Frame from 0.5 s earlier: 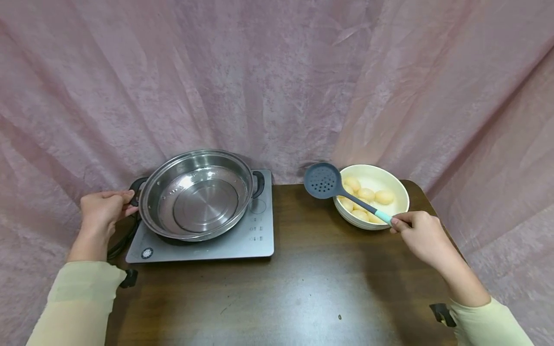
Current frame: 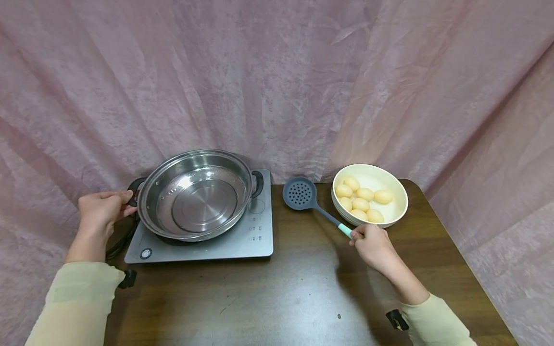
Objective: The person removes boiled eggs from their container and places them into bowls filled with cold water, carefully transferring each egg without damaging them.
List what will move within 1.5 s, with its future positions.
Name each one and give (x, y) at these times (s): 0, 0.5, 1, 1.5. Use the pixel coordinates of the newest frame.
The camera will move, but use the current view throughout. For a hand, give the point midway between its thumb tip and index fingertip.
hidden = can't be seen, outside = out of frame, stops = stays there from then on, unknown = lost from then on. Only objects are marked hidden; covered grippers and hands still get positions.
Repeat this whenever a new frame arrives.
gray slotted spoon with mint green handle: (322, 212) (318, 215) (309, 218) (307, 219)
right hand: (349, 236) (335, 243) (316, 254) (311, 259)

